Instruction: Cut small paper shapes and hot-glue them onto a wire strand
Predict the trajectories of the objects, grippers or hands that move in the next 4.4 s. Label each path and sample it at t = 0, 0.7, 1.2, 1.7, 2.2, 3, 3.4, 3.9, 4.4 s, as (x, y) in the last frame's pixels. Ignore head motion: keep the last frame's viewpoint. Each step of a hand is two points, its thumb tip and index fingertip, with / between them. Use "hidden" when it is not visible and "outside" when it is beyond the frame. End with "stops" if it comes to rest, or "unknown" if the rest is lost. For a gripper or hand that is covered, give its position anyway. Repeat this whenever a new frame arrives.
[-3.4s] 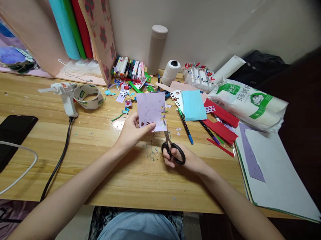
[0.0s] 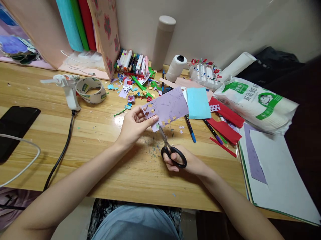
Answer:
lilac paper sheet with cut-out holes: (166, 109) (172, 125) (168, 122) (176, 115) (175, 112) (176, 114) (175, 111) (173, 110) (177, 113)
black-handled scissors: (168, 148) (170, 151) (170, 150) (174, 144) (170, 146) stops
left hand: (161, 118)/(154, 110) (163, 123)/(155, 116) (162, 121)/(159, 117) (163, 119)/(156, 122) (161, 117)/(156, 119) (165, 123)/(161, 125) (165, 124)/(162, 125) (165, 123)/(162, 124) (163, 120)/(161, 122)
right hand: (171, 156)/(171, 164) (167, 160)/(174, 165) (170, 157)/(174, 164) (175, 149)/(176, 159) (177, 150)/(169, 162) (175, 150)/(169, 160) (174, 149)/(168, 159) (171, 149)/(169, 158) (169, 151)/(172, 158)

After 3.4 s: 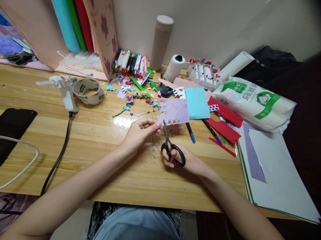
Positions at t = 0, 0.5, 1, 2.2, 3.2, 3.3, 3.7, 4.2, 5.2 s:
lilac paper sheet with cut-out holes: (174, 111) (172, 111) (175, 114) (170, 133) (157, 102) (157, 101) (157, 106) (155, 104) (162, 110)
black-handled scissors: (169, 145) (169, 144) (170, 146) (168, 153) (172, 145) (172, 145) (172, 145) (171, 146) (170, 149)
left hand: (164, 125)/(161, 126) (164, 124)/(161, 125) (162, 121)/(159, 123) (162, 127)/(158, 129) (161, 121)/(156, 120) (161, 121)/(157, 119) (160, 121)/(159, 127) (161, 123)/(159, 130) (156, 123)/(151, 133)
right hand: (173, 150)/(167, 160) (171, 150)/(168, 159) (168, 153)/(171, 159) (166, 164)/(173, 166) (176, 152)/(175, 160) (176, 152)/(175, 160) (174, 152)/(175, 160) (174, 153)/(173, 160) (167, 160)/(173, 163)

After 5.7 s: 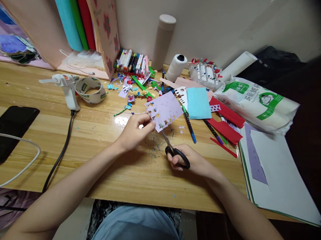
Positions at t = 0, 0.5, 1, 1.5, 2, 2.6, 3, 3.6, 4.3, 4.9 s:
lilac paper sheet with cut-out holes: (164, 111) (163, 107) (160, 105) (158, 109) (148, 109) (147, 117) (148, 118) (148, 117) (152, 108) (153, 106)
left hand: (156, 123)/(150, 132) (160, 123)/(160, 132) (163, 125)/(164, 133) (157, 115)/(152, 120) (161, 118)/(155, 120) (162, 121)/(157, 120) (162, 122)/(159, 122) (161, 120)/(157, 120) (158, 118)/(153, 118) (158, 117)/(153, 118)
right hand: (167, 161)/(176, 163) (172, 158)/(175, 164) (170, 156)/(176, 159) (167, 161)/(175, 165) (176, 151)/(171, 160) (175, 148)/(169, 159) (174, 149)/(168, 160) (173, 150)/(169, 158) (169, 155)/(172, 159) (166, 155)/(175, 159)

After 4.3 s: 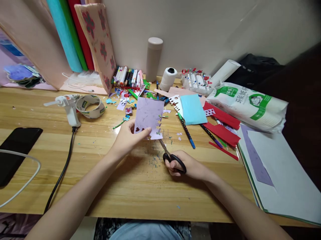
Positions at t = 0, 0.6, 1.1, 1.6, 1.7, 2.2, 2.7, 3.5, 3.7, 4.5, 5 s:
lilac paper sheet with cut-out holes: (149, 118) (150, 117) (150, 116) (142, 116) (149, 118) (187, 107) stops
black-handled scissors: (169, 156) (170, 155) (170, 156) (181, 133) (188, 127) (200, 120) (200, 120) (196, 124) stops
white hot glue gun: (70, 107) (70, 107) (70, 107) (70, 107) (70, 107) (70, 107) (70, 107) (72, 111) (72, 112) (183, 128) (180, 129)
left hand: (154, 130)/(150, 129) (153, 128)/(149, 129) (154, 128)/(149, 128) (142, 117)/(143, 123) (154, 117)/(154, 123) (182, 113)/(176, 114) (100, 137)/(102, 136) (67, 129)/(75, 126) (67, 132)/(72, 128) (151, 138)/(150, 138) (150, 137)/(150, 139)
right hand: (168, 165)/(172, 168) (165, 164)/(175, 168) (168, 164)/(174, 170) (176, 134)/(174, 142) (185, 126)/(180, 132) (208, 124)/(208, 122) (207, 123)/(207, 119) unknown

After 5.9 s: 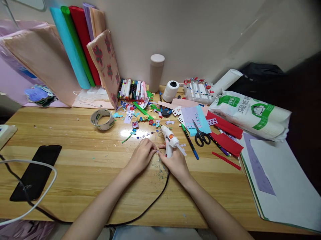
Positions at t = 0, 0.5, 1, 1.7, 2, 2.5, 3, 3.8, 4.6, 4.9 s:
white hot glue gun: (170, 139) (173, 142) (178, 142) (176, 139) (179, 138) (177, 139) (177, 141) (167, 147) stops
tiny lilac paper cutout: (157, 149) (156, 148) (154, 147) (158, 151) (159, 150) (158, 150) (157, 153) (141, 137) stops
left hand: (156, 149)/(156, 151) (154, 144)/(155, 150) (156, 146)/(154, 152) (158, 150)/(156, 155) (159, 151)/(158, 153) (158, 150)/(156, 153) (156, 151)/(154, 158) (140, 137)/(140, 138) stops
right hand: (160, 151)/(161, 147) (161, 151)/(161, 149) (161, 150)/(162, 145) (160, 150)/(165, 143) (162, 149)/(166, 146) (160, 150)/(165, 144) (159, 153)/(161, 148) (161, 156)/(158, 157) (159, 157)/(161, 168) (159, 157)/(161, 166)

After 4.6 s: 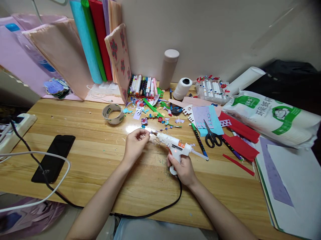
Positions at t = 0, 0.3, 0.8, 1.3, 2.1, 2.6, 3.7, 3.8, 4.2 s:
white hot glue gun: (175, 146) (175, 146) (175, 145) (94, 128) (91, 126) stops
tiny lilac paper cutout: (150, 134) (151, 134) (149, 134) (92, 158) (105, 150) (150, 151) hidden hidden hidden
left hand: (150, 133)/(149, 134) (150, 133)/(150, 134) (148, 135)/(148, 136) (87, 159)/(94, 159) (102, 150)/(108, 154) (150, 151)/(148, 159) (136, 137)/(138, 137) (136, 136)/(138, 137) (139, 138)/(140, 138)
right hand: (169, 155)/(169, 165) (169, 155)/(169, 164) (167, 152)/(164, 154) (92, 138)/(95, 134) (113, 143)/(111, 144) (160, 154)/(153, 155) (146, 137)/(144, 137) (146, 137)/(144, 137) (143, 138)/(145, 142)

